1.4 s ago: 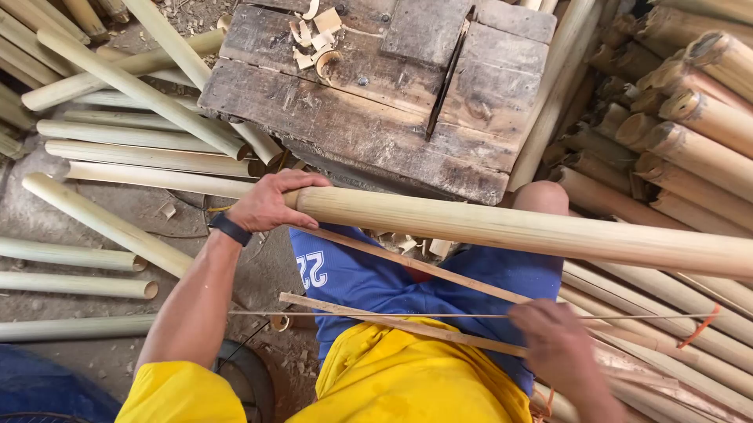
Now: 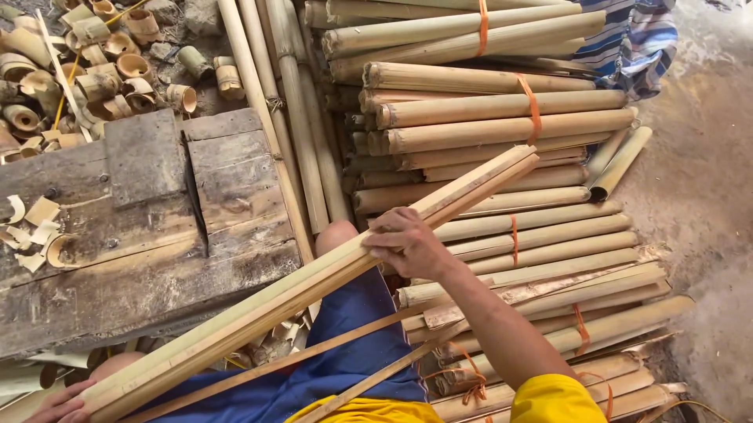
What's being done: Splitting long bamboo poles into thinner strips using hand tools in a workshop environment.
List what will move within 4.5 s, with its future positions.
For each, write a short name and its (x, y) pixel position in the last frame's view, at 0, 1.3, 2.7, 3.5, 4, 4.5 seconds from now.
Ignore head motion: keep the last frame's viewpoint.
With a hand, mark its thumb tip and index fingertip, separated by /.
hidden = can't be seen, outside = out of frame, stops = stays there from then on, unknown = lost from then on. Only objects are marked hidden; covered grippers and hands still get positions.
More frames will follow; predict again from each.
pale green-tan bamboo pole: (294, 294) (335, 263) (345, 248) (331, 263) (322, 208) (313, 200)
thin bamboo measuring strip: (288, 360) (314, 339) (290, 366) (337, 258) (321, 196) (315, 186)
thin bamboo strip: (324, 286) (362, 323) outside stops
left hand: (102, 399)/(110, 375) (143, 392)/(126, 346) (138, 381)/(123, 338) (134, 363)/(125, 330) (163, 258)/(147, 237) (152, 227)/(161, 233)
right hand: (372, 252)/(366, 246) (342, 335)/(329, 325) (315, 355)/(309, 351) (316, 285)/(292, 249) (361, 218)/(354, 179) (357, 207)/(362, 160)

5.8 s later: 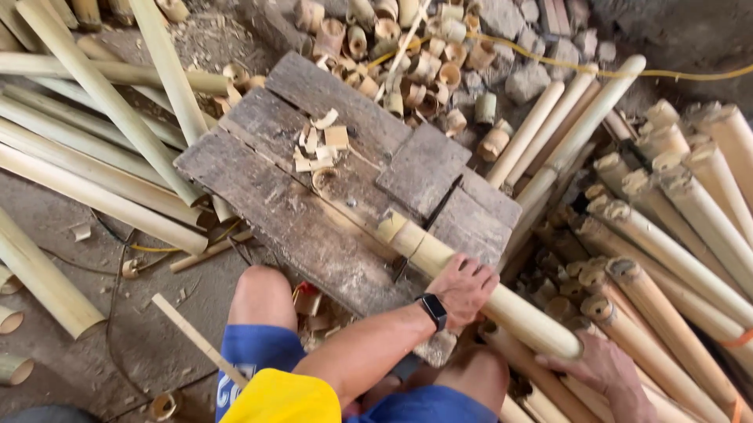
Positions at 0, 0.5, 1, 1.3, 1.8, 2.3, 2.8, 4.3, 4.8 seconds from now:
pale green-tan bamboo pole: (529, 323) (527, 343) (489, 394) (486, 365) (577, 393) (744, 310) (469, 268) (464, 352) (506, 347)
thin bamboo measuring strip: hidden hidden hidden hidden hidden hidden (579, 419) (508, 370) (514, 332)
short bamboo ring offcut: (398, 230) (398, 230) (343, 293) (385, 137) hidden hidden hidden hidden hidden
left hand: (485, 315)/(495, 270) (473, 327)/(494, 289) (336, 316)/(365, 277) (380, 227)/(383, 161) (457, 321)/(504, 285) (653, 378)/(679, 313) (482, 258)/(469, 226) (382, 274)/(384, 268) (451, 334)/(479, 298)
right hand: (541, 364)/(574, 353) (553, 349)/(570, 365) (528, 410)/(534, 409) outside/(529, 405) outside unknown

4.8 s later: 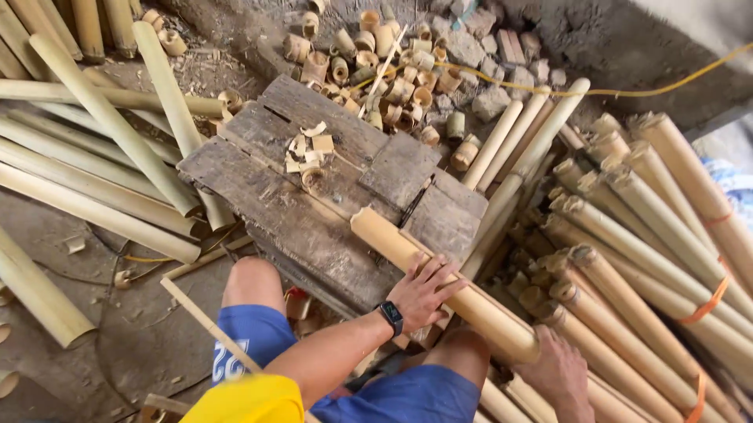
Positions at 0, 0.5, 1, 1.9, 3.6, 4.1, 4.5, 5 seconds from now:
pale green-tan bamboo pole: (494, 323) (492, 313) (493, 306) (495, 301) (28, 224) (133, 207) hidden hidden
thin bamboo measuring strip: (500, 309) (499, 302) (500, 293) hidden hidden hidden outside outside
curved tan bamboo offcut: hidden hidden hidden (379, 234) (382, 190) (396, 194) hidden hidden
left hand: (444, 315)/(467, 279) (440, 300)/(465, 275) (450, 297)/(470, 265) (457, 304)/(469, 268) (115, 260)/(71, 275) (373, 198)/(405, 169) (402, 144)/(395, 137) (495, 395)/(499, 372)
right hand: (511, 361)/(539, 327) (515, 360)/(540, 321) (527, 359)/(548, 320) (522, 348)/(556, 334) unknown

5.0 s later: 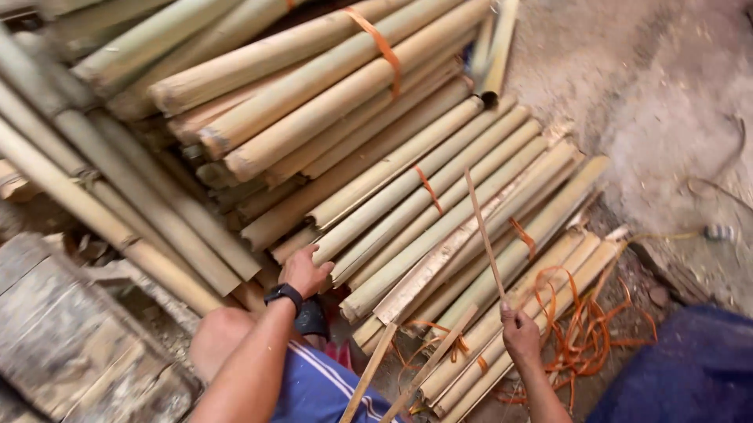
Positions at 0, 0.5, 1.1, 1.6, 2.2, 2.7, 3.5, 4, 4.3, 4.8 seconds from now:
tan split bamboo pole: (512, 308) (512, 308) (512, 308) (512, 308) (559, 236) (250, 270) (697, 391) (286, 287) (226, 326) (239, 351)
thin bamboo measuring strip: (497, 276) (478, 293) (489, 369) (489, 352) (590, 255) (467, 310) (499, 345) (313, 365) (266, 329) (244, 342)
orange plastic tie: (453, 343) (453, 343) (453, 343) (453, 343) (534, 258) (386, 160) outside (594, 309) stops
left hand: (330, 267)/(315, 248) (339, 283)/(330, 270) (340, 266)/(332, 254) (342, 271)/(335, 257) (520, 364)/(485, 302) outside/(113, 315) (541, 420)/(525, 352) outside outside outside
right hand: (501, 307)/(500, 324) (453, 311)/(473, 325) (469, 373)/(471, 387) (452, 369)/(454, 371) (513, 338)/(491, 331) (477, 321)/(468, 303) outside/(582, 398) (390, 367)/(378, 353) (246, 383)/(226, 369) (269, 350)/(220, 327)

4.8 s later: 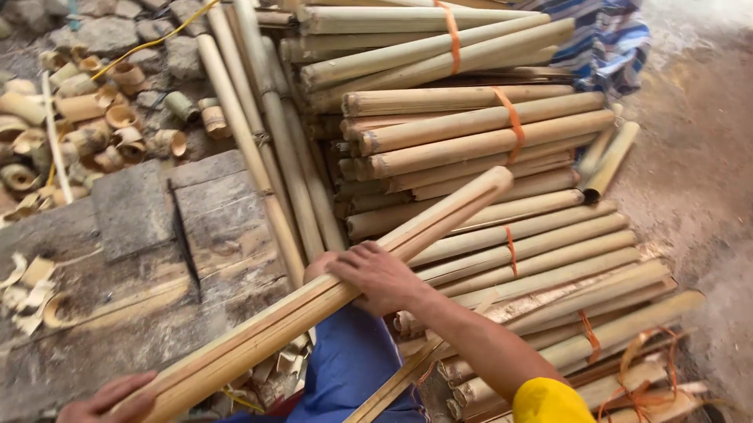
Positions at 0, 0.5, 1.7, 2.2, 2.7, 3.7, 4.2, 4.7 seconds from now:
tan split bamboo pole: (318, 300) (383, 229) (377, 206) (377, 210) (389, 240) (364, 264) (333, 276) (433, 167)
thin bamboo measuring strip: (324, 294) (343, 235) hidden hidden hidden (345, 261) hidden hidden
short bamboo node offcut: hidden hidden (197, 279) (205, 282) (173, 323) (122, 329) (134, 330) hidden
left hand: (141, 408)/(152, 385) (292, 293)/(268, 251) (292, 263)/(267, 228) (304, 264)/(275, 231) (170, 297)/(147, 290) (163, 322)/(138, 311) (166, 321)/(145, 328) (214, 289)/(187, 252)
right hand: (354, 299)/(330, 263) (388, 254)/(368, 212) (367, 234)/(369, 193) (367, 234)/(378, 199) (388, 267)/(385, 236) (359, 267)/(354, 249) unknown

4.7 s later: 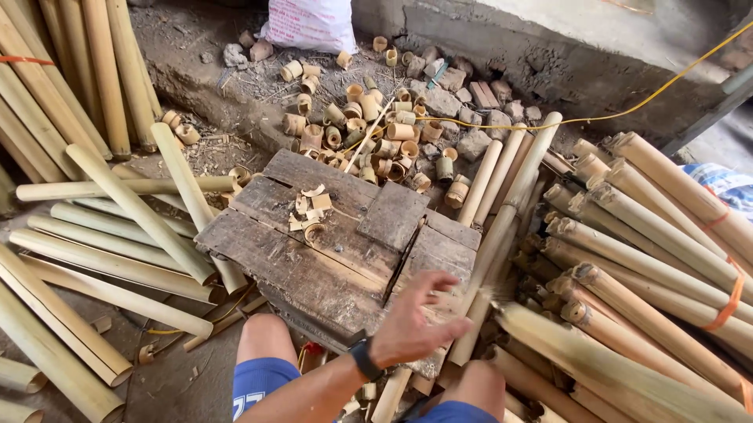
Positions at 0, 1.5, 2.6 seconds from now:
tan split bamboo pole: (612, 370) (486, 330) (496, 326)
left hand: (471, 325)/(455, 278) (437, 327)/(451, 292) (460, 333)/(465, 293)
right hand: outside/(607, 379) (481, 353)/(504, 317) (502, 355)/(530, 323)

